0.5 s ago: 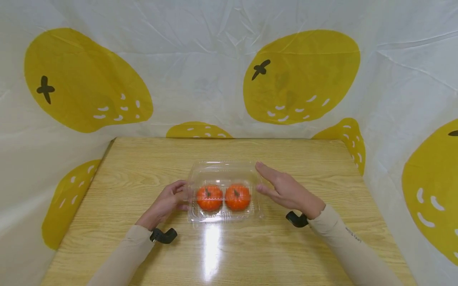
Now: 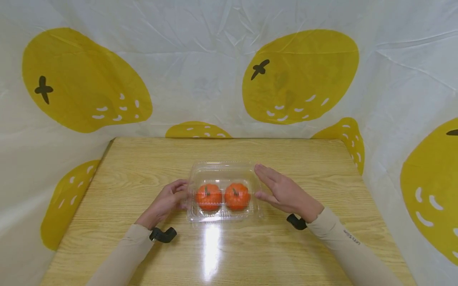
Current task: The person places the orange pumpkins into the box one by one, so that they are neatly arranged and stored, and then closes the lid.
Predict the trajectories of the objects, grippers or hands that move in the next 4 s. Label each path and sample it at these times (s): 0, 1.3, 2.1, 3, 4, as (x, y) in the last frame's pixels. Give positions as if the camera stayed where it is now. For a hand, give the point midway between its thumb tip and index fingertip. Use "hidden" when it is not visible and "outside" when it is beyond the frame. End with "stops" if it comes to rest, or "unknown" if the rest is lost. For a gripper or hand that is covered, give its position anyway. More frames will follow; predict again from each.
left hand: (195, 188) (191, 193) (192, 208) (194, 213) (194, 217)
right hand: (260, 182) (259, 191) (258, 194) (266, 189) (259, 216)

